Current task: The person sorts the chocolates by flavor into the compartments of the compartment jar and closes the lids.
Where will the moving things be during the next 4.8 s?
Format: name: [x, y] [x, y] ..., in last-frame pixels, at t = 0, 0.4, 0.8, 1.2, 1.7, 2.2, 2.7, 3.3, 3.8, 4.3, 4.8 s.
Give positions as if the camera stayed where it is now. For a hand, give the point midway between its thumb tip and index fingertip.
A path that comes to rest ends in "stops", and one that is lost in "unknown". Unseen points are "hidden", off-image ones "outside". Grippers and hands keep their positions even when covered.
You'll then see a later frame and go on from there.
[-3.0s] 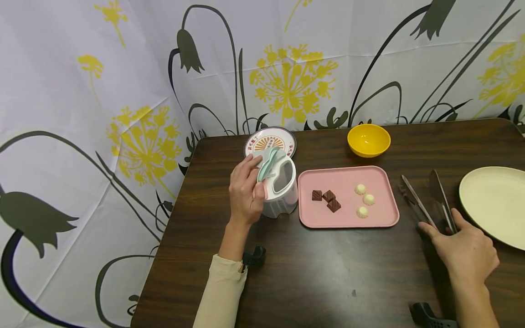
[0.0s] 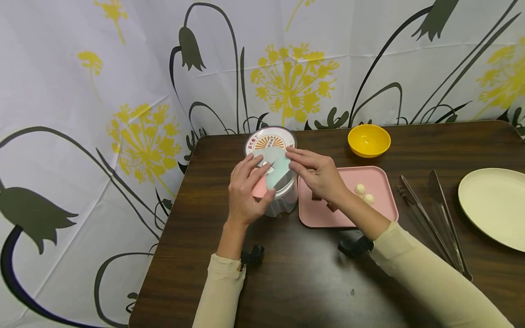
left hand: [262, 176] [264, 178] [264, 179] [265, 179] [265, 180] [264, 180] [254, 190] [262, 193] [271, 187] [268, 188] [265, 184]
right hand: [279, 160] [281, 164] [282, 166] [281, 168] [280, 172] [270, 191] [277, 183] [275, 186] [279, 186] [280, 185] [278, 178]

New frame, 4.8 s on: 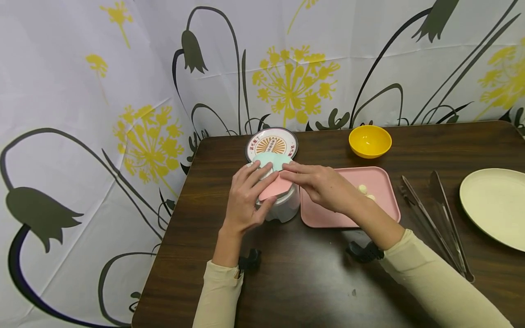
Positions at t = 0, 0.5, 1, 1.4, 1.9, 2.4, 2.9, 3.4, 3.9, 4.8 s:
metal tongs: [443, 223] [443, 223] [443, 223] [443, 223] [443, 223] [443, 223] [438, 217] [439, 218] [400, 210] [365, 217]
left hand: [266, 184] [257, 179] stops
right hand: [280, 178] [281, 168] [282, 168] [281, 168] [304, 175] [395, 192] [422, 211] [427, 212] [391, 211] [358, 222]

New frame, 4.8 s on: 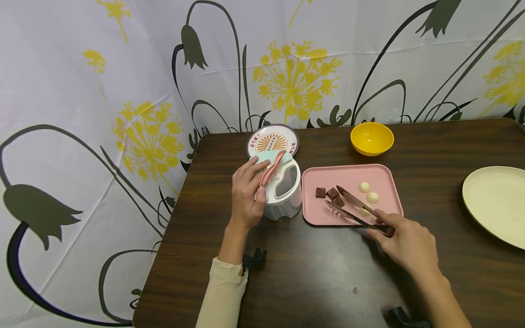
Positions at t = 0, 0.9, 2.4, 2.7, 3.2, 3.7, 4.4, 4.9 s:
metal tongs: [367, 217] [370, 212] [318, 187] [320, 189] [333, 185] [359, 190] [359, 200] [359, 201]
dark chocolate square: [338, 202] [347, 194] [290, 175] hidden hidden hidden hidden hidden
right hand: [359, 220] [365, 215] [319, 194] [318, 195] [328, 191] [350, 194] [350, 203] [351, 203]

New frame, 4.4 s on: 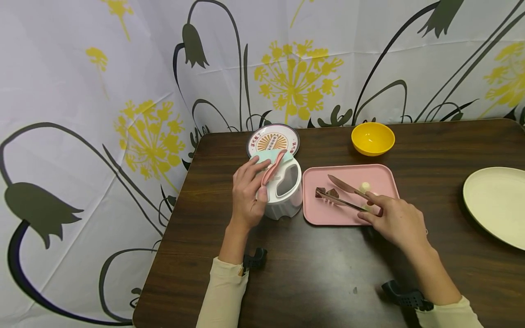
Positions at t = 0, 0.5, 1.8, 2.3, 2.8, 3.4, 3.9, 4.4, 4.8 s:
metal tongs: [359, 200] [359, 201] [361, 189] [337, 183] [322, 182] [322, 182] [331, 180] [346, 179] [346, 190]
dark chocolate square: [332, 194] [336, 191] [333, 173] [307, 169] [291, 172] hidden hidden hidden hidden
right hand: [350, 203] [351, 203] [356, 193] [337, 188] [322, 187] [319, 187] [326, 185] [333, 182] [337, 193]

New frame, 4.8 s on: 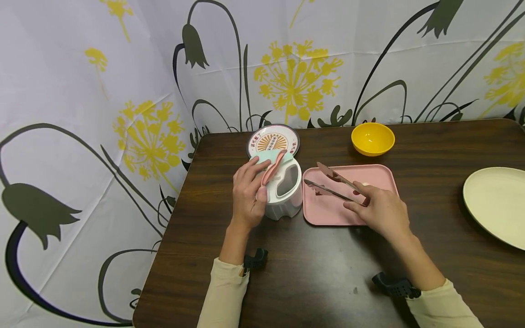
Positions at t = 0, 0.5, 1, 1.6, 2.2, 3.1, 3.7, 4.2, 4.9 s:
metal tongs: [346, 190] [345, 197] [346, 196] [350, 191] [344, 179] [321, 186] [323, 186] [346, 184] [407, 197]
dark chocolate square: [320, 190] [320, 190] [326, 187] [328, 182] [321, 167] [294, 176] hidden hidden hidden
right hand: [338, 193] [335, 197] [337, 198] [341, 194] [342, 184] [317, 190] [320, 190] [341, 190] [396, 194]

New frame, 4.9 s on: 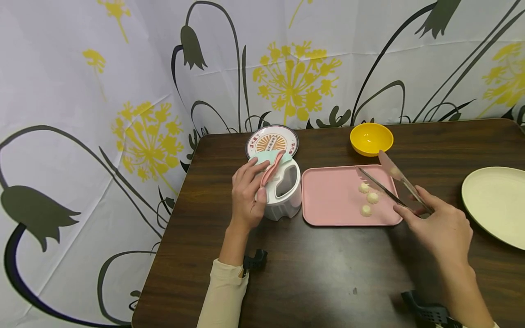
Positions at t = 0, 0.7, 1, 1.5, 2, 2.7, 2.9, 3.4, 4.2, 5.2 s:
metal tongs: [406, 197] [439, 210] [440, 212] stops
right hand: [395, 195] [430, 207] [428, 209] [427, 210] [427, 210] [428, 206] [429, 202] [375, 190] [291, 181] [275, 173]

